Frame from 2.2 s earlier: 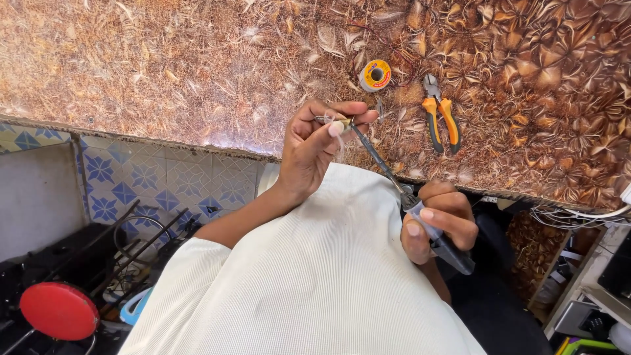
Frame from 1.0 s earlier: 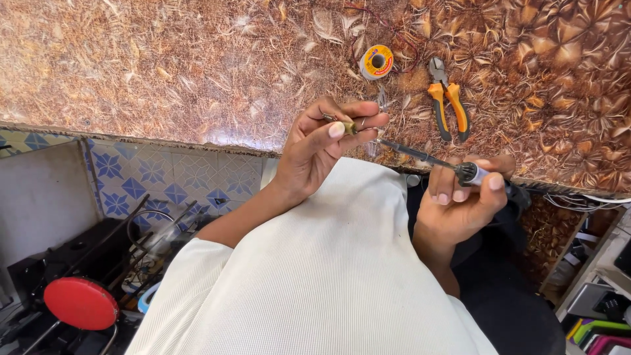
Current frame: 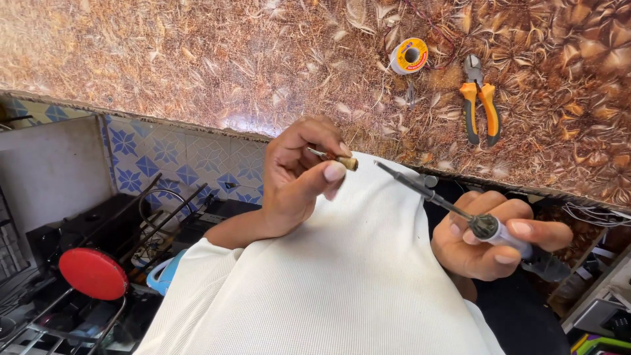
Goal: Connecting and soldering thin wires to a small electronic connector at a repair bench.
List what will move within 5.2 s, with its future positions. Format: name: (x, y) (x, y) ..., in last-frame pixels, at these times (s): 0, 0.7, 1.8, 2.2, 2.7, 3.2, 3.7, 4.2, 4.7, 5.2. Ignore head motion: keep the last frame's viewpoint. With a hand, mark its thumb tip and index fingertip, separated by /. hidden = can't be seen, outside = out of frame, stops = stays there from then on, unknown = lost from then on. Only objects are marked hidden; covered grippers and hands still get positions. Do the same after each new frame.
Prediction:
soldering iron: (483, 227) (476, 243) (470, 248) (464, 252) (460, 253) (459, 253) (451, 254) (450, 257) (530, 241) (619, 138)
small brass-coloured connector: (345, 162) (352, 178) (357, 174) (357, 170) (359, 170) (359, 169) (358, 165) (359, 166) (360, 161) (362, 149)
left hand: (339, 164)/(339, 155) (345, 181)/(344, 169) (352, 179)/(347, 165) (351, 175)/(347, 161) (352, 175)/(349, 161) (353, 174)/(348, 159) (351, 171)/(347, 156) (353, 172)/(348, 158) (350, 165)/(352, 152) (356, 150)/(356, 143)
right hand: (513, 253)/(520, 230) (502, 265)/(512, 245) (489, 272)/(509, 256) (481, 280)/(504, 263) (474, 282)/(498, 267) (474, 280)/(497, 268) (463, 279)/(485, 272) (461, 285)/(483, 275) (530, 270)/(554, 272) (605, 149)/(613, 139)

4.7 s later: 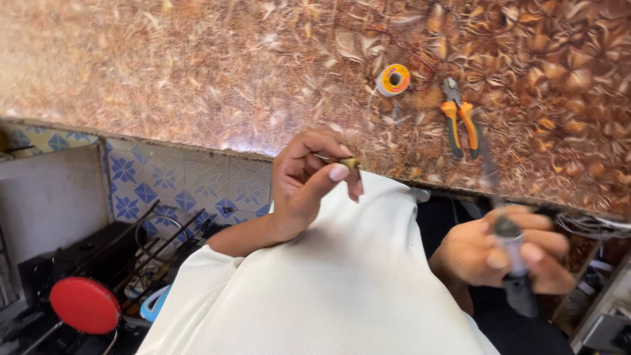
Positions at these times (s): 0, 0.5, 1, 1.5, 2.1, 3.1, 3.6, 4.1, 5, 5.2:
soldering iron: (506, 230) (583, 141) outside hidden hidden hidden hidden hidden hidden hidden
small brass-coloured connector: (348, 163) (350, 153) (354, 159) (358, 161) (366, 168) (389, 230) (390, 224) (388, 227) (392, 226) (392, 224)
small metal blade: (396, 113) (396, 113) (396, 113) (396, 113) hidden (395, 238) (400, 229) stops
left hand: (339, 166)/(341, 156) (344, 153)/(344, 148) (352, 158)/(348, 151) (354, 160)/(352, 155) (359, 171)/(362, 157) (385, 226)/(400, 223) (384, 222)/(401, 219) stops
right hand: (507, 255)/(531, 257) (573, 151)/(579, 142) outside outside (397, 125)/(394, 109) (411, 246)/(401, 237) (409, 237)/(398, 228) (413, 236)/(394, 231) (416, 237)/(398, 233) (414, 235)/(400, 233)

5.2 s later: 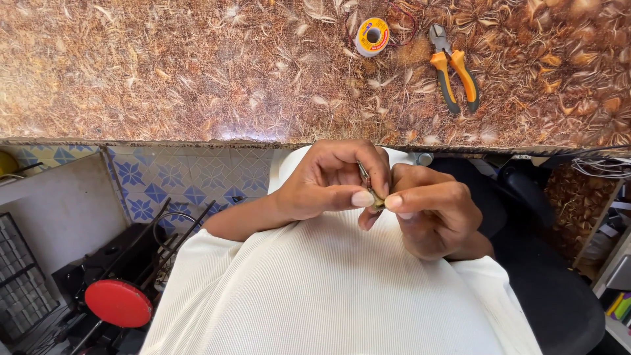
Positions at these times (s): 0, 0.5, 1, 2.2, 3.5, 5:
small brass-coloured connector: (377, 200) (376, 201) (373, 204) (374, 193) (373, 180) (371, 185)
small metal blade: (385, 207) (385, 208) (383, 214) (398, 205) (387, 187) (390, 192)
left hand: (368, 197)/(383, 192) (368, 198)/(383, 191) (364, 202)/(379, 193) (368, 199)/(375, 184) (364, 178)/(368, 172) (360, 185)/(369, 170)
right hand: (401, 209)/(386, 208) (408, 211)/(394, 207) (403, 208)/(395, 208) (415, 202)/(408, 197) (403, 191)/(402, 179) (406, 197)/(406, 190)

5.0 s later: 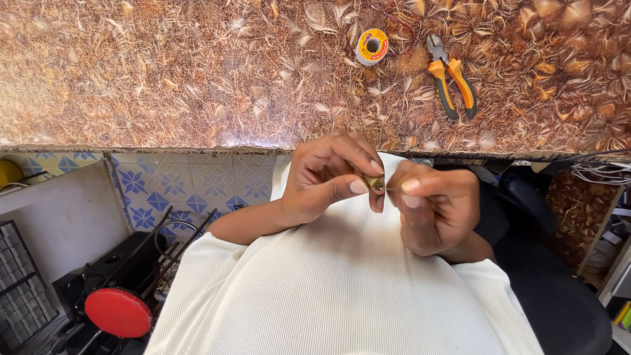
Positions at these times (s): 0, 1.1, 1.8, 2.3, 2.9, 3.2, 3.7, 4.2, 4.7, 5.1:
small brass-coloured connector: (375, 183) (383, 192) (385, 190) (386, 190) (386, 190) (387, 189) (380, 185) stops
left hand: (364, 184)/(372, 170) (381, 205)/(384, 180) (379, 196)/(384, 179) (379, 197)/(384, 180) (378, 196)/(384, 181) (378, 195)/(384, 181) (371, 183)/(379, 170) (370, 189)/(371, 176) stops
right hand: (409, 196)/(408, 189) (400, 197)/(395, 191) (405, 201)/(396, 190) (408, 203)/(397, 189) (406, 201)/(395, 191) (405, 199)/(395, 189) (416, 194)/(398, 184) (407, 188)/(397, 184) (411, 191)/(400, 187) (412, 194)/(402, 188)

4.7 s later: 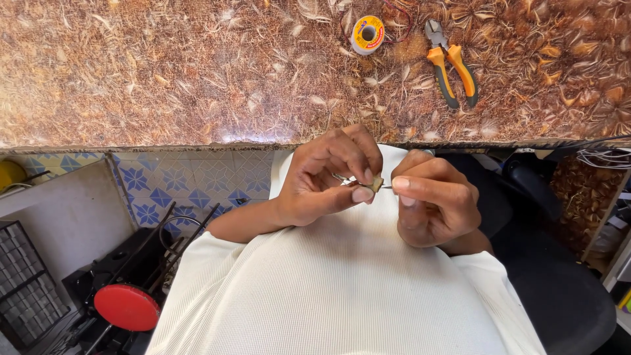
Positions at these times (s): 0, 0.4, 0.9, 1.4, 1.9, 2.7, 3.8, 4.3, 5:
small brass-coloured connector: (374, 183) (374, 183) (375, 185) (376, 189) (374, 183) (376, 182) (379, 178) (382, 177) (295, 113)
small metal blade: (388, 187) (391, 189) (387, 189) (391, 197) (387, 196) (387, 188) (390, 184) (396, 178) (371, 97)
left hand: (365, 189)/(366, 176) (365, 190)/(365, 178) (368, 192)/(368, 180) (368, 193)/(368, 182) (365, 189)/(366, 175) (374, 191)/(367, 176) (375, 186)/(370, 170) (376, 184)/(371, 168) (293, 116)/(291, 115)
right hand: (408, 188)/(396, 184) (409, 191)/(398, 186) (407, 191)/(396, 187) (412, 193)/(400, 190) (408, 194)/(400, 189) (396, 193)/(397, 189) (395, 189)/(389, 187) (402, 185)/(396, 180) (383, 101)/(377, 93)

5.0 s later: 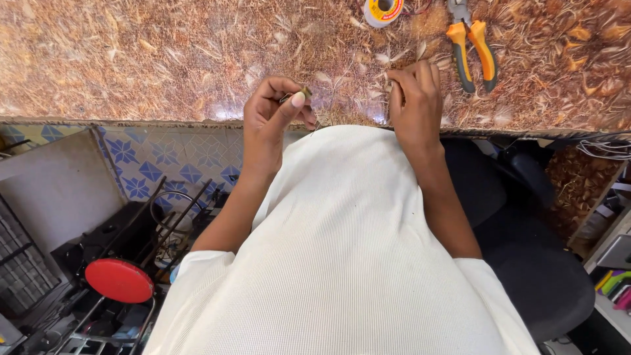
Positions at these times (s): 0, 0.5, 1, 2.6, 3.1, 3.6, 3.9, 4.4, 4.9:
soldering iron: hidden hidden hidden hidden hidden hidden (547, 172) (513, 175) (480, 179)
small brass-coloured connector: (304, 94) (294, 111) (340, 108) (354, 108) (369, 104) (359, 102) (358, 108) (366, 105) (364, 101)
small metal blade: (389, 79) (392, 64) stops
short piece of solder wire: hidden hidden (371, 90) (383, 96) (403, 92) (384, 92) (386, 96) (390, 90) (389, 88)
left hand: (301, 97)/(298, 95) (293, 114)/(292, 109) (334, 109)/(334, 106) (350, 112)/(342, 108) (360, 109)/(359, 99) (350, 106)/(350, 99) (352, 111)/(345, 111) (361, 110)/(350, 108) (359, 107)/(349, 104)
right hand: (396, 83)/(391, 73) (325, 109)/(331, 113) (377, 88)/(371, 86) outside unknown

